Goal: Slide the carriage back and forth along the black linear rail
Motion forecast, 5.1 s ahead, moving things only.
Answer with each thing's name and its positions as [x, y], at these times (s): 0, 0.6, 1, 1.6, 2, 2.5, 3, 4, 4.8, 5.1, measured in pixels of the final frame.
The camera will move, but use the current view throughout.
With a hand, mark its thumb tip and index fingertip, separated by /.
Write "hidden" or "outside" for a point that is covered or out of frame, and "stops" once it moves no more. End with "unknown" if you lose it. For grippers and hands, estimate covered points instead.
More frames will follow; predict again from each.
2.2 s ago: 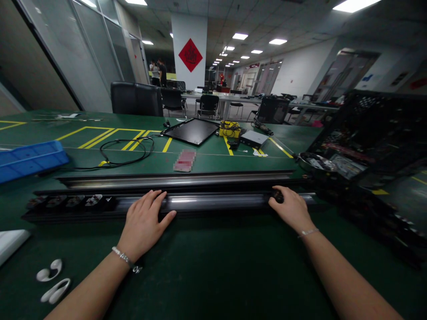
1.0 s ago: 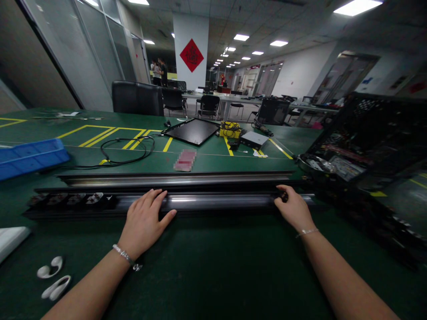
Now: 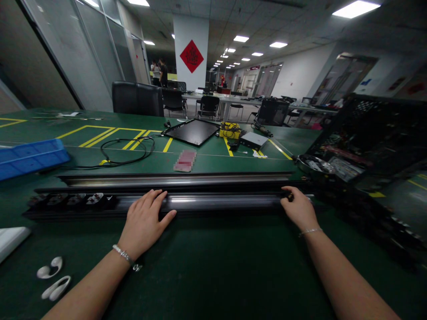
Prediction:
small black carriage block: [289, 196] [294, 195] [295, 196] [302, 196] [308, 196] [319, 197] [332, 199] hidden hidden hidden
left hand: [173, 209]/[166, 193] [172, 210]/[166, 193] [172, 210]/[166, 193] [172, 210]/[166, 193] [172, 209]/[166, 193] [172, 210]/[166, 193] [172, 210]/[165, 193] [172, 210]/[165, 193] [127, 199]/[113, 186] [130, 199]/[124, 187]
right hand: [284, 199]/[281, 189] [289, 199]/[285, 190] [290, 199]/[286, 190] [296, 199]/[294, 190] [301, 198]/[302, 190] [310, 197]/[315, 192] [320, 196]/[328, 196] [328, 198]/[329, 188] [251, 203]/[247, 191] [252, 202]/[247, 191]

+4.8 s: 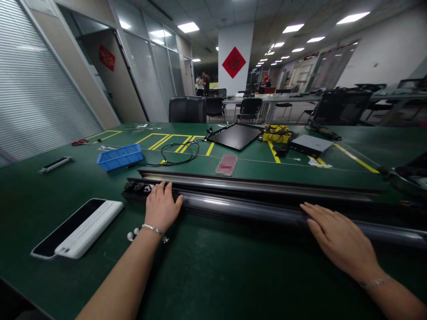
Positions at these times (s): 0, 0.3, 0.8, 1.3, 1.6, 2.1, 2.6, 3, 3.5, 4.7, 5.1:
small black carriage block: hidden hidden [179, 193] [177, 195] [183, 195] [186, 196] [189, 197] [194, 198] [199, 199] [205, 199] [207, 200]
left hand: [180, 194]/[171, 182] [182, 195]/[178, 184] [181, 196]/[174, 184] [181, 205]/[170, 187] [183, 211]/[177, 190] unknown

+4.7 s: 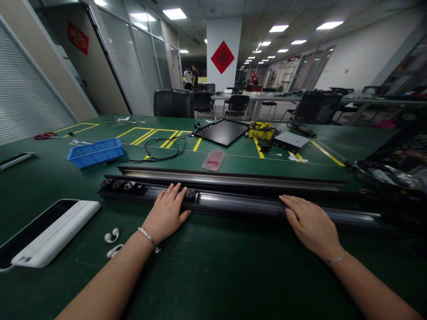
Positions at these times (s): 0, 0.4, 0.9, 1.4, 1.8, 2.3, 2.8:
small black carriage block: [191, 195] [193, 195] [196, 195] [198, 195] [204, 196] stops
left hand: [188, 210]/[186, 189] [190, 212]/[187, 192] [191, 212]/[190, 191] [195, 215]/[194, 192] [200, 216]/[198, 193] stops
right hand: [286, 210]/[280, 197] [287, 210]/[280, 197] [286, 210]/[280, 197] [287, 209]/[280, 197] [282, 210]/[277, 198] [205, 201]/[212, 190] [202, 198]/[207, 191]

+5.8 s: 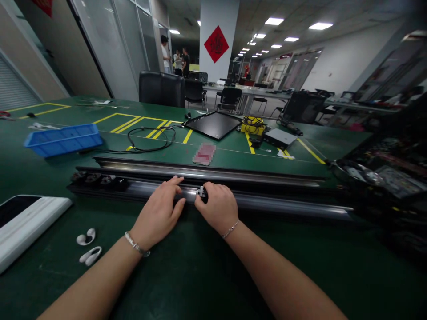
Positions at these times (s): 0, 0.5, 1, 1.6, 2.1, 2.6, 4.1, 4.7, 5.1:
small black carriage block: [203, 193] [206, 193] [210, 193] [214, 194] [228, 194] [231, 195] [235, 195] [242, 197] [246, 197]
right hand: [200, 195]/[204, 193] [205, 195]/[207, 192] [208, 193]/[207, 191] [210, 193]/[210, 190] [224, 195]/[229, 192] [226, 196]/[230, 192] [230, 196]/[233, 191] [235, 198]/[240, 193] [240, 198]/[245, 194]

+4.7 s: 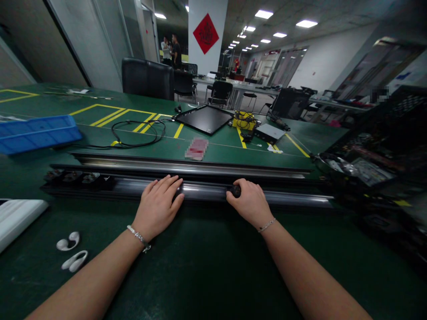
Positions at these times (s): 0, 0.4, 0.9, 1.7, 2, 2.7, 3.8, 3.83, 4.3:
small black carriage block: [236, 190] [240, 190] [241, 191] [247, 191] [249, 191] [253, 191] [267, 192] stops
right hand: [230, 191]/[234, 187] [234, 192]/[239, 187] [235, 192]/[239, 186] [240, 192]/[244, 187] [242, 192]/[249, 188] [244, 193]/[250, 189] [259, 194]/[264, 184] stops

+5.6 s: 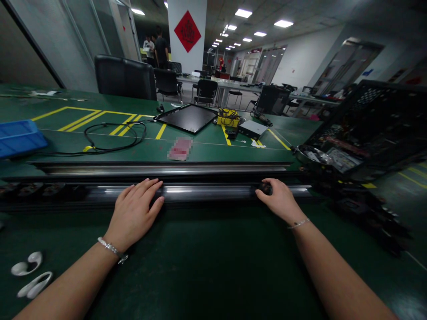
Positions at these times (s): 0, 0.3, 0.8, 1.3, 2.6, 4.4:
small black carriage block: [266, 188] [266, 188] [270, 187] [274, 186] [290, 185] hidden
right hand: [257, 190]/[262, 183] [257, 190]/[261, 182] [262, 190]/[264, 180] [267, 189]/[267, 179] [281, 189]/[283, 180] [338, 194]/[355, 182]

